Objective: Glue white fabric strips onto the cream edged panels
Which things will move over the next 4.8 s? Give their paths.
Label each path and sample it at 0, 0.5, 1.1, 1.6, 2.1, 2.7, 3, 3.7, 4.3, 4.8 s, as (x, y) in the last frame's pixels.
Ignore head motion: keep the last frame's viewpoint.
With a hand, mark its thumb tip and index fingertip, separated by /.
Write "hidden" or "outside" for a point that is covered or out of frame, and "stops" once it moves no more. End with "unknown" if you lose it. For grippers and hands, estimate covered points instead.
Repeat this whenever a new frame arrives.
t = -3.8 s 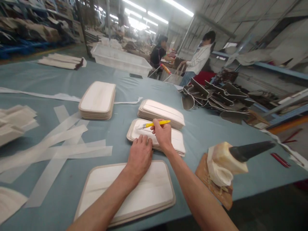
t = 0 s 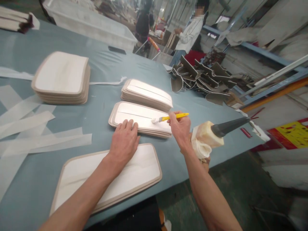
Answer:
yellow-handled glue brush: (170, 117) (174, 116) (182, 120) (195, 128) (193, 134) (193, 137) (180, 136) (158, 118) stops
cream-edged white panel: (142, 117) (142, 117) (142, 117) (142, 117) (146, 116) (143, 109) (141, 108) (143, 91) (124, 132) (97, 148)
left hand: (137, 135)/(137, 125) (138, 135)/(137, 124) (139, 133)/(136, 124) (143, 126)/(139, 119) (143, 126)/(141, 121) (140, 115)/(140, 117) (139, 113)/(141, 116) (112, 109)/(117, 107) (92, 152)/(98, 154) (22, 190)/(24, 156)
right hand: (172, 113)/(168, 117) (177, 112)/(173, 116) (184, 116)/(181, 120) (204, 123)/(197, 126) (204, 132)/(198, 134) (207, 137)/(197, 136) (193, 134)/(184, 135) (171, 112)/(168, 120) (163, 139)/(153, 139) (150, 150)/(147, 146)

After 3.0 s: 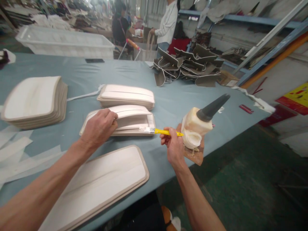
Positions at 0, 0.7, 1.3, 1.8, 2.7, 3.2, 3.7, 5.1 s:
yellow-handled glue brush: (162, 132) (139, 119) stops
cream-edged white panel: (116, 114) (102, 98) (85, 142) (70, 159) (104, 179) (101, 179) (104, 184) (104, 184)
left hand: (112, 119)/(117, 121) (67, 123)/(68, 121) (53, 172)/(50, 173) outside outside/(29, 230) unknown
right hand: (170, 127)/(164, 130) (146, 110)/(147, 119) (107, 145)/(114, 145) (114, 156)/(121, 151) (142, 164)/(149, 156) (145, 164)/(146, 165) (138, 197)/(140, 206) (124, 205)/(130, 201)

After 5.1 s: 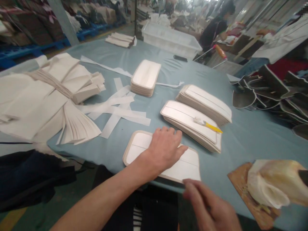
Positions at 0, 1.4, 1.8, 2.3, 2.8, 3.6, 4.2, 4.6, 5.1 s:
white fabric strip: (111, 101) (111, 101) (111, 101) (101, 93) (127, 100) (161, 171) (153, 162) (153, 160) (154, 157)
left hand: (182, 145)/(175, 137) (108, 122)/(105, 114) (114, 98)/(111, 99) (110, 89)/(112, 91) (126, 105)/(124, 113) (168, 182)/(166, 191) (127, 170)/(132, 168) (127, 168)/(131, 165) (124, 162)/(127, 157)
right hand: (187, 185)/(183, 185) (174, 133)/(173, 131) (126, 119)/(130, 122) (132, 117)/(134, 122) (139, 96)/(134, 107) (149, 145)/(152, 157) (142, 147)/(152, 155) (145, 147)/(156, 153) (146, 147)/(155, 152)

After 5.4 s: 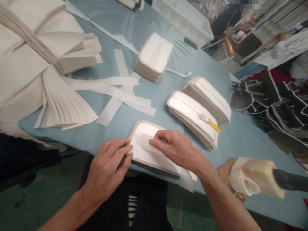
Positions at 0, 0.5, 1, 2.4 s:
white fabric strip: (165, 152) (163, 151) (163, 151) (173, 154)
left hand: (128, 153)/(132, 148) (128, 154)/(132, 149) (127, 154)/(132, 150) (140, 137)/(140, 136)

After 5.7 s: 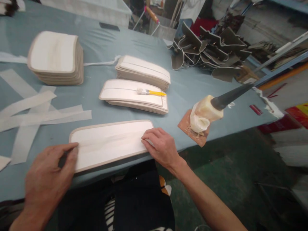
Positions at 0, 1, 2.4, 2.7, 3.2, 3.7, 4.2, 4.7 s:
yellow-handled glue brush: (151, 92) (151, 92) (151, 92) (147, 93) (150, 88) (135, 84) (120, 80) (123, 84)
left hand: (73, 151)/(75, 147) (108, 165)/(94, 144) (97, 135)/(99, 122) (130, 106)/(133, 99) (135, 111)/(136, 102) (136, 111)/(134, 108) (133, 112)/(134, 108) (137, 113)/(134, 106)
right hand: (144, 138)/(141, 141) (121, 164)/(118, 144) (163, 97)/(162, 95) (155, 95)/(153, 93) (154, 84)/(154, 87) unknown

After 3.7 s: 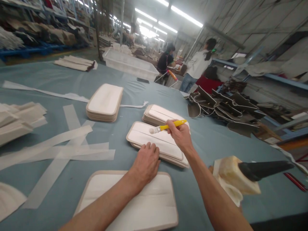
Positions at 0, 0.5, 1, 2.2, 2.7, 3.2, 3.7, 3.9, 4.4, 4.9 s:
yellow-handled glue brush: (164, 133) (150, 127) (151, 128) (197, 145) (207, 147) (206, 152) (168, 136) (166, 138) (174, 142) (174, 142)
cream-edged white panel: (155, 140) (155, 140) (155, 140) (155, 140) (157, 137) (155, 136) (154, 112) (148, 120) (140, 151) (138, 198)
left hand: (159, 159)/(157, 154) (156, 160)/(157, 153) (160, 162)/(157, 152) (162, 152)/(157, 149) (164, 153)/(160, 150) (157, 143)/(155, 145) (142, 120)/(138, 122) (135, 128)/(132, 132) (130, 164)/(133, 172) (154, 221)/outside

